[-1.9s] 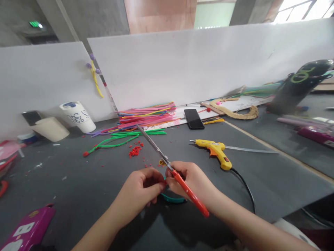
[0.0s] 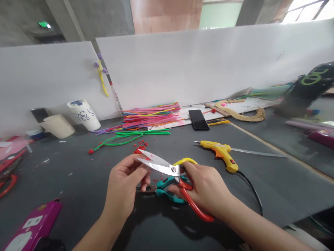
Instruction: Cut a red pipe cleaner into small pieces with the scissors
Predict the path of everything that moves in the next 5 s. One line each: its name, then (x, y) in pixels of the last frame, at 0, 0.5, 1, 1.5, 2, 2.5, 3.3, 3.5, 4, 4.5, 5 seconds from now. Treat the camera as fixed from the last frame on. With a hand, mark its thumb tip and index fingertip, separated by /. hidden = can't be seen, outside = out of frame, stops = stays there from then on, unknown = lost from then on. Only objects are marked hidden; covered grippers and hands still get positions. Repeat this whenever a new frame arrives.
scissors with red and yellow handles: (174, 169) (175, 171) (175, 171) (174, 171) (179, 161) (178, 162) (175, 162) (175, 162) (175, 168) (180, 163) (179, 163)
short red pipe cleaner piece: (147, 159) (147, 160) (146, 159) (148, 158) (167, 177) stops
left hand: (148, 163)/(148, 163) (148, 163)/(148, 161) (149, 163)/(149, 163) (148, 162)/(148, 162) (167, 178)/(166, 183) (171, 179)/(171, 184) (164, 180)/(166, 184) (163, 181)/(166, 186) (168, 177)/(167, 185) (167, 176)/(167, 185) (165, 178)/(167, 183)
right hand: (173, 185)/(185, 179) (174, 185)/(186, 181) (173, 185)/(186, 182) (172, 184)/(187, 184) (172, 176)/(175, 178) (172, 177)/(174, 179) (173, 179)/(175, 179) (176, 181)/(175, 181) (174, 183)/(174, 182) (172, 179)/(175, 180) (175, 181)/(177, 180)

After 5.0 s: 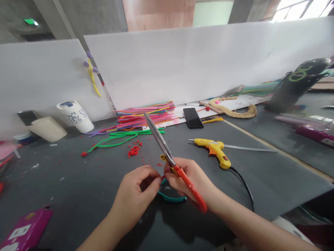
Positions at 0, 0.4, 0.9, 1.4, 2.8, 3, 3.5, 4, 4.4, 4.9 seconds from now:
scissors with red and yellow handles: (172, 162) (167, 166) (165, 169) (164, 172) (165, 170) (165, 170) (165, 169) (164, 169) (167, 168) (168, 162)
short red pipe cleaner piece: (162, 178) (163, 183) (164, 190) (164, 194) (135, 159) (134, 158) (134, 158) (134, 159) (137, 160) (163, 183)
left hand: (158, 178)/(160, 183) (163, 186)/(163, 186) (163, 192)/(165, 195) (162, 195)/(165, 197) (133, 161)/(135, 162) (134, 161)/(135, 161) (134, 161)/(135, 160) (134, 160)/(135, 161) (138, 162)/(139, 163) (165, 182)/(162, 185)
right hand: (169, 181)/(170, 180) (170, 184)/(169, 184) (171, 189)/(172, 188) (172, 192)/(173, 191) (165, 182)/(177, 180) (164, 182)/(176, 180) (163, 182)/(176, 181) (162, 182)/(175, 181) (165, 179)/(176, 182) (165, 180)/(168, 181)

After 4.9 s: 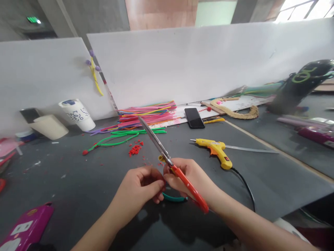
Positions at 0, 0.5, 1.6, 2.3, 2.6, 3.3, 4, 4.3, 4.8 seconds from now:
scissors with red and yellow handles: (169, 162) (173, 158) (177, 149) (170, 149) (171, 153) (167, 125) (160, 122) stops
short red pipe cleaner piece: (164, 182) (164, 180) (128, 153) hidden hidden hidden hidden hidden hidden
left hand: (166, 182)/(164, 184) (165, 182)/(165, 189) (126, 153)/(127, 157) (121, 152)/(124, 150) (119, 153)/(123, 147) (124, 154)/(127, 148) (125, 156)/(127, 153) (126, 155)/(131, 151) (131, 149)/(136, 148)
right hand: (167, 179)/(169, 180) (165, 175)/(170, 179) (173, 166)/(178, 168) (177, 163)/(178, 163) (177, 164)/(184, 163) (173, 129)/(174, 125) (155, 134)/(153, 132) (139, 146)/(138, 143) (141, 147)/(139, 147)

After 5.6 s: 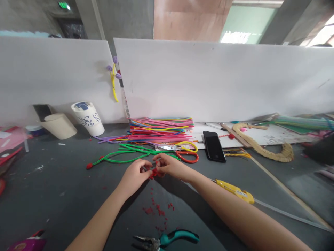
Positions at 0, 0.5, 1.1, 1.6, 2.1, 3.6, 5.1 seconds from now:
teal-handled pliers: (163, 243) (163, 243) (163, 243) (163, 243) (163, 243) (163, 243) (216, 206)
pile of small red pipe cleaner pieces: (154, 172) (158, 168) (156, 171) (156, 173) (153, 174) (139, 165) (160, 169)
left hand: (151, 172)/(154, 169) (156, 171)/(157, 171) (158, 168)/(158, 171) (157, 171)/(158, 175) (148, 175)/(146, 184) (137, 170)/(140, 168) (131, 204)/(135, 200)
right hand: (156, 170)/(154, 163) (160, 168)/(159, 158) (162, 167)/(160, 163) (161, 173)/(158, 174) (166, 167)/(164, 169) (142, 162)/(144, 164) (214, 207)/(212, 200)

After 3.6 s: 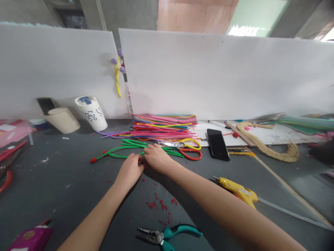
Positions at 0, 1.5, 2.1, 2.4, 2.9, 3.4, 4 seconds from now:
teal-handled pliers: (166, 238) (246, 225) (275, 247) hidden hidden hidden hidden
pile of small red pipe cleaner pieces: (142, 161) (163, 164) stops
red fuzz trimmings: (160, 204) (160, 204) (160, 204) (160, 204) (164, 205) (154, 220) (158, 219)
left hand: (140, 165)/(143, 164) (136, 198)/(139, 194) (146, 205)/(146, 182) (145, 202)/(145, 183) (166, 213)/(160, 185) (129, 192)/(121, 176) (142, 195)/(144, 182)
right hand: (146, 158)/(147, 160) (218, 204)/(215, 197) (240, 221)/(221, 205) (279, 243)/(257, 217) (218, 210)/(201, 196) (159, 245)/(153, 205) (167, 154)/(166, 148)

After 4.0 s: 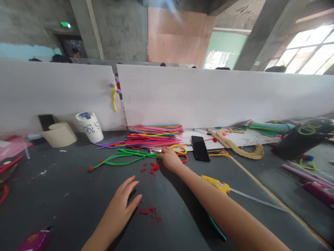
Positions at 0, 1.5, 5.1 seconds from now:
left hand: (136, 194)/(138, 183) (131, 209)/(139, 193) (125, 180)/(134, 166)
right hand: (158, 159)/(157, 154) (164, 193)/(156, 191) (122, 185)/(116, 173)

